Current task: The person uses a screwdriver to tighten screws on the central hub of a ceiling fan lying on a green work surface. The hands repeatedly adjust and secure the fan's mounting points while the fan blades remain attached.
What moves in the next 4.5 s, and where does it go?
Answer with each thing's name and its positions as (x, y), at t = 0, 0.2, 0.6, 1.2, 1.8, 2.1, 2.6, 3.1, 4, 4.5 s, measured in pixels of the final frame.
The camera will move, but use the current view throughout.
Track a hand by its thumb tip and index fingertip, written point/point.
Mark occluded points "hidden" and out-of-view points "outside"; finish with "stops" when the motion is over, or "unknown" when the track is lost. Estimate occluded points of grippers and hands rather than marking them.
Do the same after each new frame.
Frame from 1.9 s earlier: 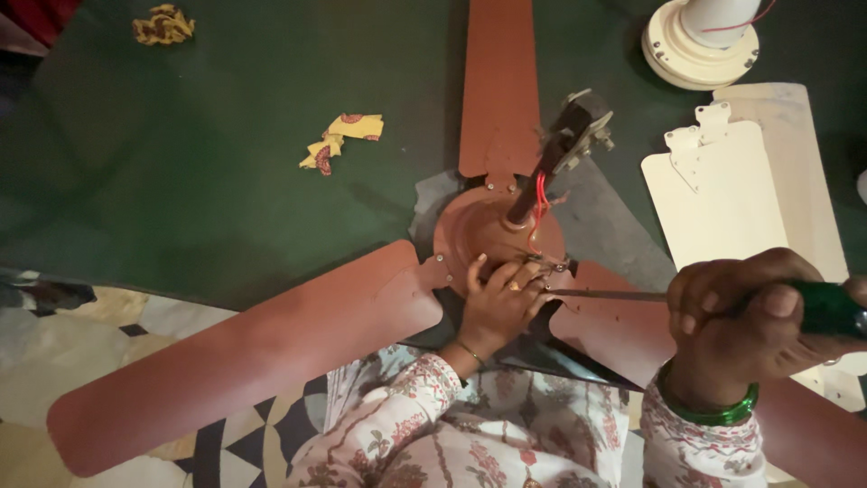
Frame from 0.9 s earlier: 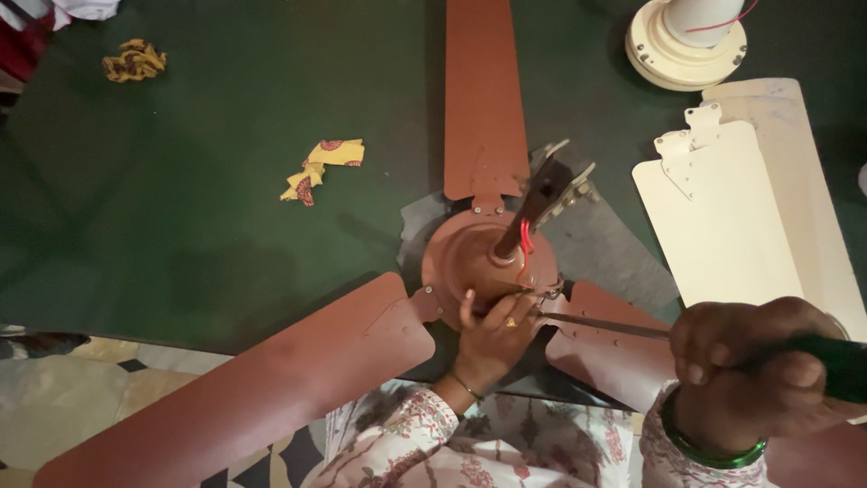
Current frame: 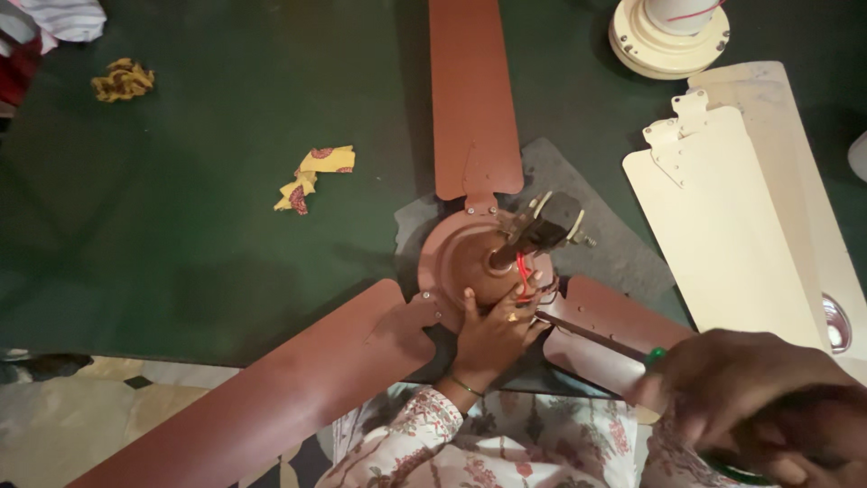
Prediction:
green-handled screwdriver: (650, 359) (642, 347) (660, 346) (671, 322) (665, 364) (713, 331) (703, 336) (672, 347) (616, 349) (601, 309)
left hand: (544, 324)/(536, 291) (543, 324)/(540, 291) (544, 323)/(547, 286) (534, 330)/(545, 302) (533, 331)/(543, 309) (532, 334)/(528, 315) (536, 329)/(530, 299) (538, 321)/(532, 294) (538, 321)/(526, 301) (541, 324)/(533, 289)
right hand: (768, 451)/(755, 432) (746, 394)/(745, 387) (809, 395)/(741, 390) (814, 341)/(780, 334) (812, 361)/(782, 382) (863, 343)/(832, 371) (823, 360)/(801, 390) (789, 391)/(760, 414) (695, 354)/(680, 345) (587, 267)/(589, 285)

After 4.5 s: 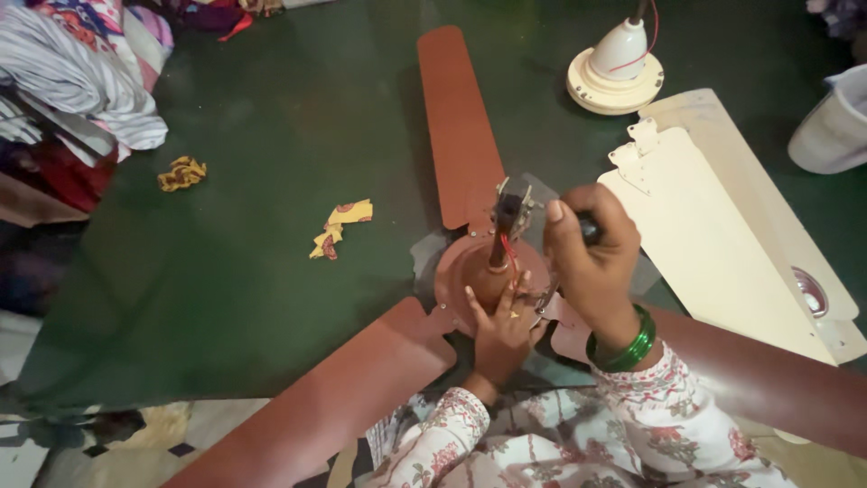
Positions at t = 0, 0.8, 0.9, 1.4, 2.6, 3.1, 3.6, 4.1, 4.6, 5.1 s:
green-handled screwdriver: (576, 244) (589, 250) (581, 237) (569, 233) (568, 257) (587, 234) (587, 251) (571, 263) (579, 250) (582, 281)
left hand: (546, 320)/(535, 288) (537, 307)/(535, 285) (537, 307)/(534, 296) (533, 300)/(527, 280) (535, 299)/(529, 283) (533, 302)/(525, 286) (532, 300)/(525, 285) (532, 305)/(529, 279) (534, 297)/(531, 274) (537, 296)/(535, 272)
right hand: (560, 210)/(565, 227) (584, 205)/(585, 217) (583, 185)/(586, 199) (567, 177)/(572, 187) (584, 217)/(586, 225) (618, 168)/(613, 178) (645, 175)/(627, 205) (614, 222)/(608, 243) (623, 198)/(614, 222) (553, 301)/(566, 276)

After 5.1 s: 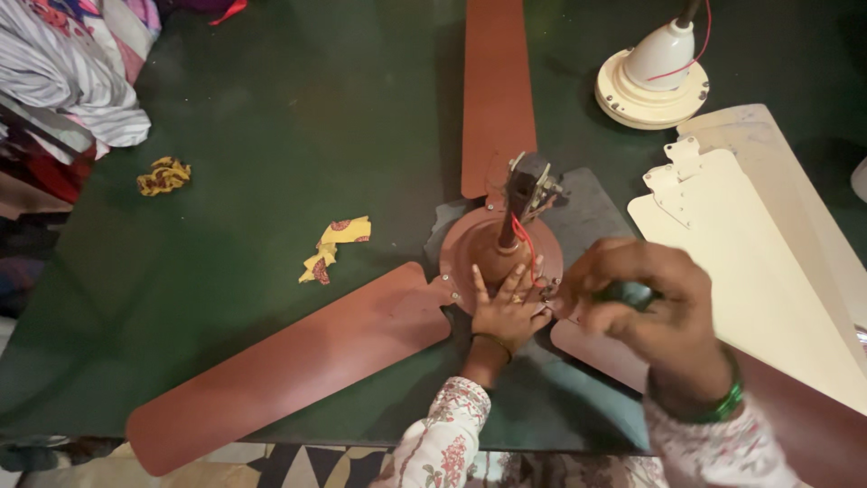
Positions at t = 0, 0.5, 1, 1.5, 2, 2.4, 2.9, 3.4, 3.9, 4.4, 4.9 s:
green-handled screwdriver: (616, 294) (623, 248) (563, 319) (577, 321) (560, 320) (521, 312) (539, 335) (550, 268) (553, 301) (619, 267) (621, 267)
left hand: (549, 303)/(546, 278) (546, 311)/(542, 272) (550, 315)/(549, 272) (553, 316)/(548, 271) (549, 312)/(547, 271) (548, 302)/(534, 258) (546, 315)/(546, 272) stops
right hand: (585, 318)/(597, 288) (584, 222)/(613, 229) (516, 335)/(537, 317) (520, 328)/(544, 317) (507, 338)/(528, 311) (472, 312)/(494, 304) (487, 340)/(513, 322) (503, 259)/(526, 257) (513, 308)/(523, 297) (577, 253)/(591, 258) (580, 253)/(595, 259)

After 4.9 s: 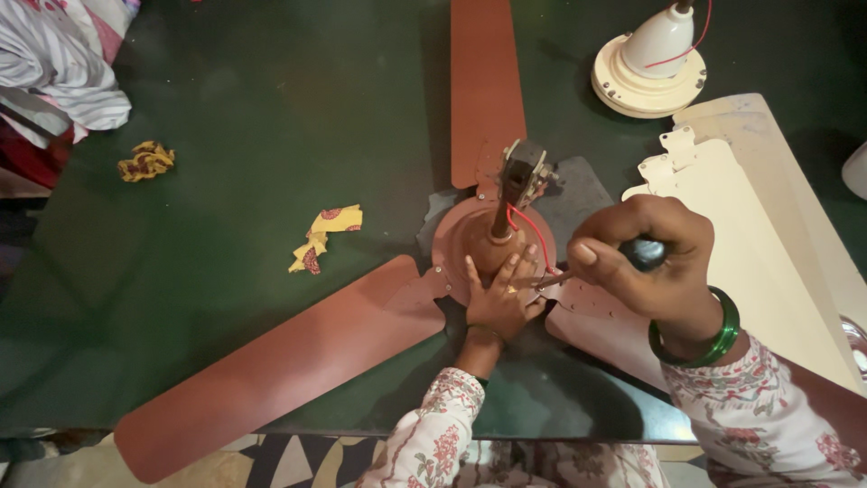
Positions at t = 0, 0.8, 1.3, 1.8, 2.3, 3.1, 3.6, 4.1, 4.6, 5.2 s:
green-handled screwdriver: (626, 258) (631, 269) (615, 254) (572, 298) (639, 279) (613, 271) (614, 262) (613, 284) (611, 257) (612, 257)
right hand: (584, 243)/(598, 249) (585, 263)/(606, 267) (572, 261)/(590, 257) (528, 288)/(548, 276) (607, 286)/(626, 274) (637, 246)/(637, 266) (689, 206)/(677, 256) (599, 299)/(605, 299) (658, 216)/(647, 231) (677, 220)/(662, 249)

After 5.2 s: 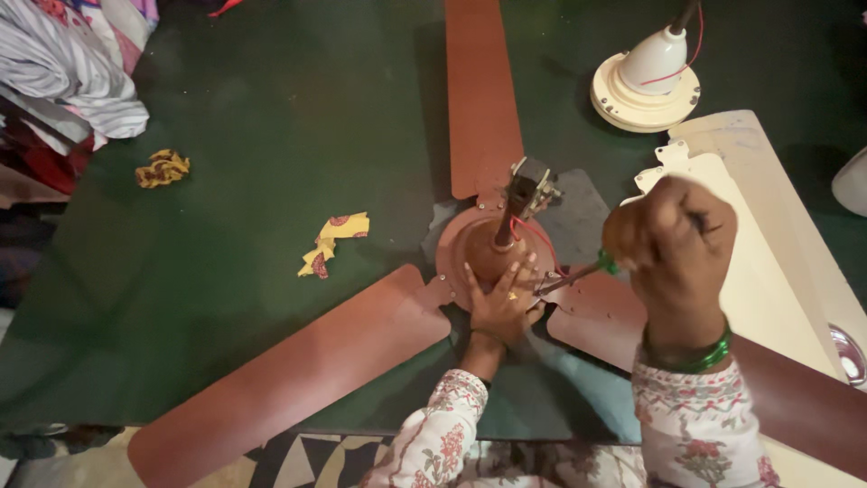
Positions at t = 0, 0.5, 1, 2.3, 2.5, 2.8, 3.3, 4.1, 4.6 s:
green-handled screwdriver: (608, 262) (626, 248) (605, 248) (610, 262) (607, 253) (619, 249) (612, 243) (613, 239) (601, 226)
right hand: (671, 225)/(657, 253) (701, 172)/(679, 196) (661, 187)/(668, 189) (720, 224)/(678, 215) (662, 213)/(678, 211) (687, 227)/(695, 198) (642, 203)/(659, 202) (646, 204)/(651, 200) (651, 199)/(632, 194)

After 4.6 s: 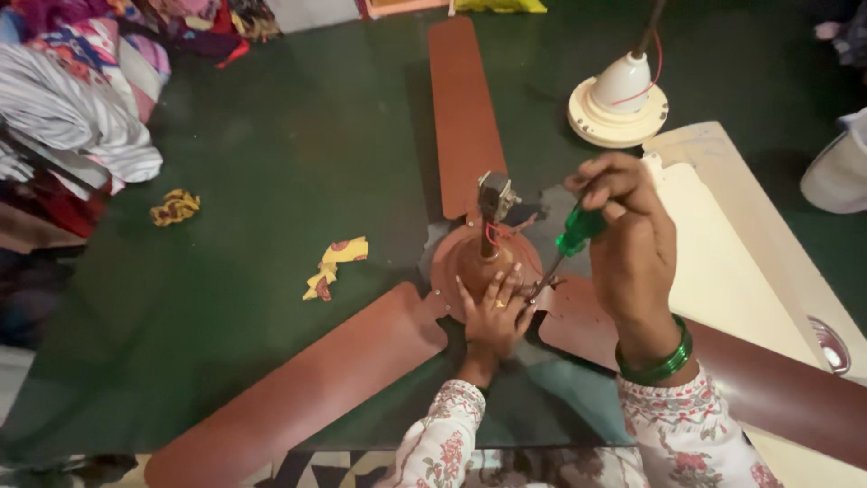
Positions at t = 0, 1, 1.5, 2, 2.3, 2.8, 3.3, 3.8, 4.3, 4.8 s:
green-handled screwdriver: (573, 239) (591, 259) (594, 251) (584, 250) (580, 245) (580, 238) (580, 252) (581, 252) (596, 263) (591, 271)
right hand: (616, 211)/(598, 208) (632, 224)/(626, 217) (641, 222)/(626, 212) (619, 222)/(627, 206) (606, 225)/(617, 203) (623, 213)/(616, 183) (602, 244)/(607, 213) (593, 239)/(611, 215) (598, 231)/(617, 205) (599, 233)/(612, 215)

